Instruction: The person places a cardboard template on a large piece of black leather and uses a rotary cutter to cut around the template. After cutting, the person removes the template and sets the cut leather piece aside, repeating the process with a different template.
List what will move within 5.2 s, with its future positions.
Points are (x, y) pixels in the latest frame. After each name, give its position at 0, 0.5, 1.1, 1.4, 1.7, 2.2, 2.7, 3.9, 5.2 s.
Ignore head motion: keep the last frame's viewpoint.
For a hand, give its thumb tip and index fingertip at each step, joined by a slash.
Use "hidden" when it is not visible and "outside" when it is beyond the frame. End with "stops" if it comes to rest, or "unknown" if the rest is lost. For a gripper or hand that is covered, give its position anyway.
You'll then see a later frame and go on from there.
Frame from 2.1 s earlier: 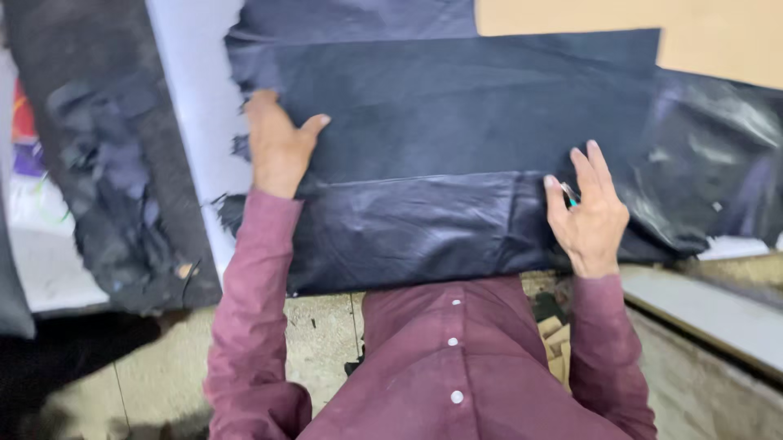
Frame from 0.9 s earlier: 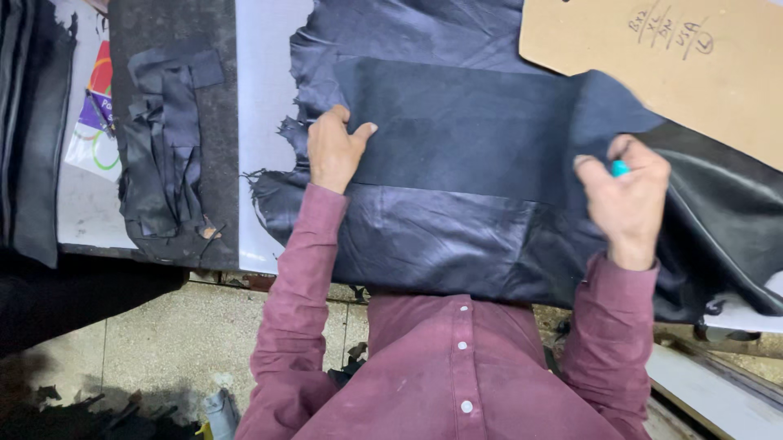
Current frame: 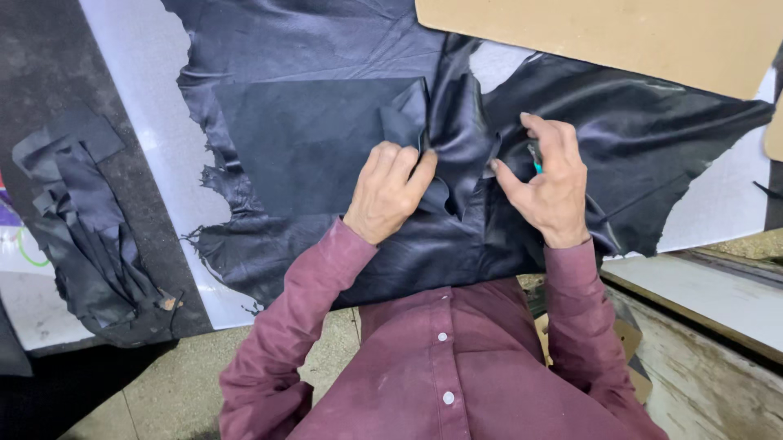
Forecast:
matte dark cut leather panel: (336, 144) (305, 161) stops
large shiny black leather hide: (465, 147) (459, 171) (439, 140) (432, 140) (423, 113) (394, 108) (394, 108) (394, 108) (389, 119)
teal-handled cutter: (537, 161) (548, 74) (561, 71) (551, 67) (529, 126) (500, 134) (492, 112) (491, 129) (584, 96)
left hand: (422, 176)/(431, 151) (459, 123)/(490, 72) (444, 109)/(415, 99) (441, 118)/(416, 83) (458, 185)/(475, 132) (436, 176)/(446, 157) (444, 174)/(464, 139) (457, 157)/(461, 148) (439, 165)/(448, 156)
right hand: (502, 160)/(524, 123) (523, 100)/(529, 64) (548, 68)/(559, 64) (535, 79)/(555, 59) (515, 130)/(534, 115) (493, 136)/(502, 116) (492, 123)/(497, 103) (490, 149)/(492, 129) (506, 112)/(494, 102)

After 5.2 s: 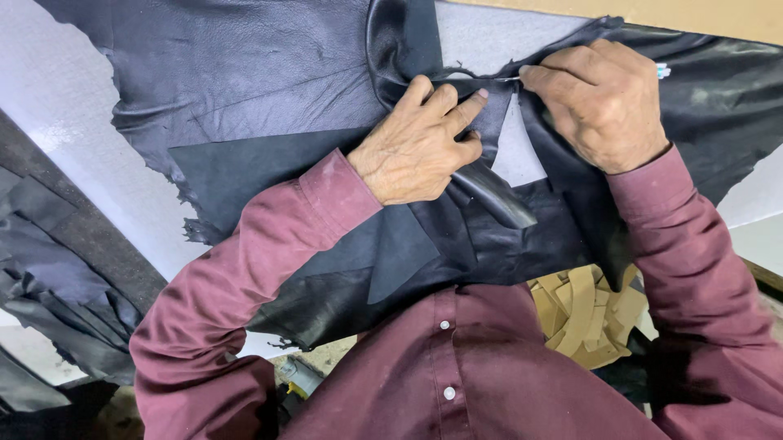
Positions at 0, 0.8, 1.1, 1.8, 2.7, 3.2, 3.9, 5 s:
matte dark cut leather panel: (281, 171) (281, 171) (281, 171) (281, 171) (281, 171) (281, 171) (338, 217) outside
large shiny black leather hide: (391, 110) (390, 111) (390, 111) (390, 111) (442, 145) (445, 147) (446, 135) (389, 121)
teal-handled cutter: (659, 71) (542, 87) (526, 119) (518, 94) (593, 169) (562, 187) (582, 194) hidden
left hand: (457, 156)/(466, 142) (457, 149)/(462, 136) (465, 146)/(465, 134) (468, 144)/(461, 138) (528, 190)/(552, 167) (422, 63)/(440, 8) (321, 188)/(255, 151) (188, 98)/(163, 110)
right hand: (545, 88)/(531, 79) (553, 106)/(553, 85) (523, 118)/(530, 101) (516, 111)/(526, 92) (571, 170)/(559, 155) (523, 174)/(534, 164) (539, 180)/(561, 160) (591, 111)/(617, 93)

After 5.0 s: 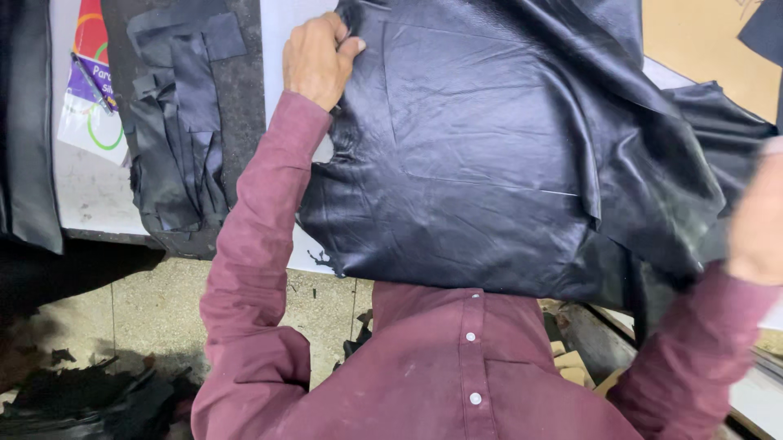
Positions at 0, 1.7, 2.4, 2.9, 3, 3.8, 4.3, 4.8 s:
matte dark cut leather panel: (765, 31) outside hidden hidden hidden hidden hidden hidden
large shiny black leather hide: (489, 134) hidden (548, 144) (557, 139) (551, 143) (532, 139) (549, 131) (545, 136)
teal-handled cutter: hidden outside outside outside outside outside outside (773, 166)
long cardboard template with handwriting: (710, 43) outside outside stops
right hand: (675, 170)/(704, 158) (760, 136)/outside (775, 123)/outside outside outside outside outside (737, 159)/(763, 158)

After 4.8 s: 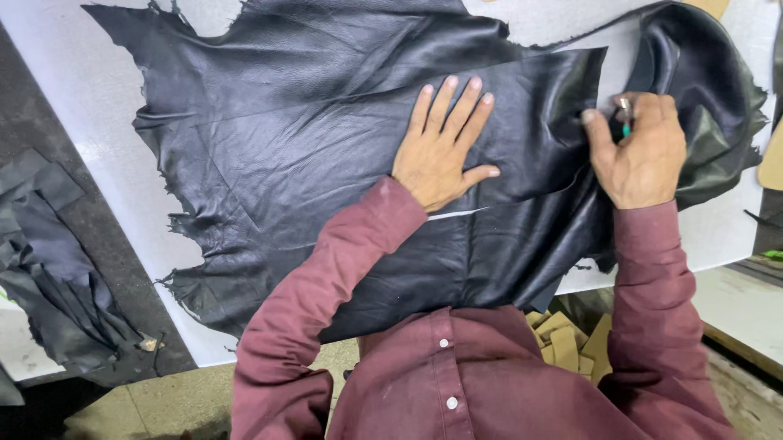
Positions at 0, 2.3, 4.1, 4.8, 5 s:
large shiny black leather hide: (398, 165) (398, 165) (398, 165) (431, 220) (423, 219)
teal-handled cutter: (625, 120) hidden hidden (625, 232) (690, 228)
long cardboard template with handwriting: outside outside outside (300, 180) (352, 164)
left hand: (503, 180)/(497, 101) (572, 167)/(564, 89) outside (165, 258)/(171, 248) (214, 229)/(220, 218)

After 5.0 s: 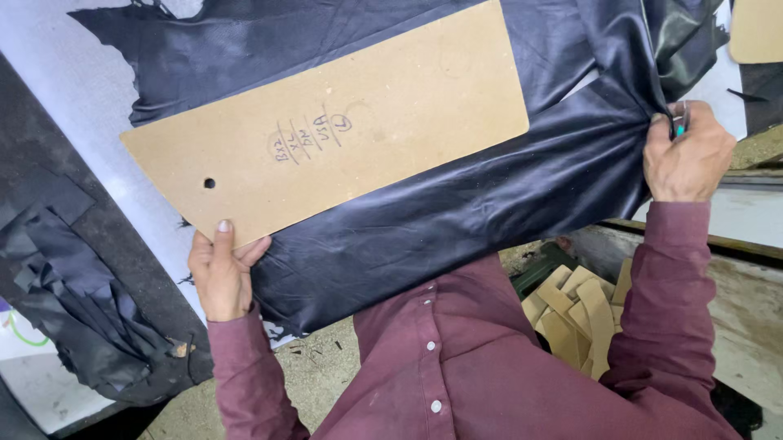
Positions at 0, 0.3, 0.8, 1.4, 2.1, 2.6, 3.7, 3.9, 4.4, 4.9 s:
large shiny black leather hide: (422, 189) (428, 186) (431, 187) (440, 197) stops
teal-handled cutter: (679, 123) (639, 83) (722, 1) (592, 93) hidden hidden (614, 108) (619, 109) (626, 109) (628, 107)
long cardboard template with handwriting: (343, 125) (355, 116) (385, 106) (405, 92) (407, 73) (410, 85) (403, 101) (401, 102) (409, 94) (409, 88)
left hand: (221, 226)/(225, 217) (256, 208)/(238, 207) (286, 190)/(246, 224) (289, 199)/(259, 216) (293, 213)/(262, 197) (292, 206)/(246, 198) (294, 227)/(262, 213) (294, 228)/(262, 214) (287, 227)/(254, 213) (260, 202)/(214, 184)
right hand: (658, 127)/(668, 118) (633, 82)/(654, 63) (692, 18)/(708, 8) (558, 105)/(569, 65) (577, 80)/(577, 91) (578, 89)/(575, 77) (579, 111)/(579, 84) (581, 113)/(583, 88) (590, 109)/(591, 98) (599, 97)/(595, 84)

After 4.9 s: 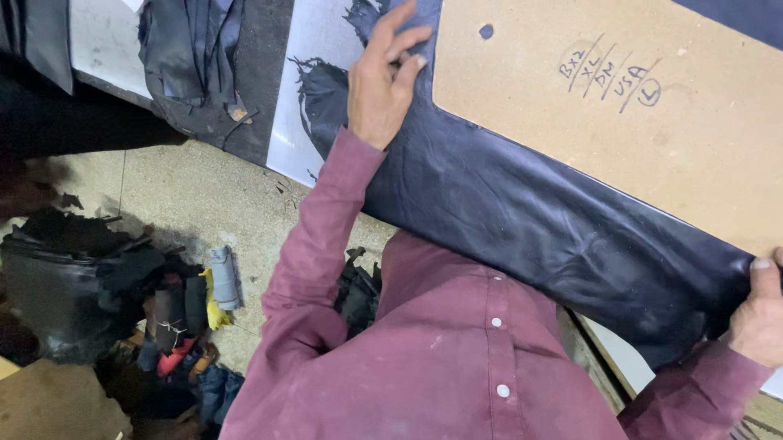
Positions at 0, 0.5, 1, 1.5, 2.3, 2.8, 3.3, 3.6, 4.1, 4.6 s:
teal-handled cutter: outside outside outside outside (759, 261) (745, 232) (655, 36) (753, 146) outside outside
long cardboard template with handwriting: (642, 98) (641, 104) (640, 105) (645, 111) (655, 98) stops
left hand: (420, 63)/(406, 6) (436, 76)/(412, 11) (438, 72)/(411, 15) (426, 80)/(410, 24) (424, 70)/(408, 28) (437, 77)/(422, 33) (494, 62)/outside (438, 79)/(433, 32) (444, 116)/(444, 85) (444, 124)/(443, 92)
right hand: (763, 268)/(770, 255) (770, 267)/(781, 254) (768, 266)/outside (762, 274)/(778, 263) (744, 271)/(763, 264) (740, 238)/(748, 236) (645, 45)/(659, 29) (727, 127)/(768, 105) (742, 245)/outside (736, 252)/outside

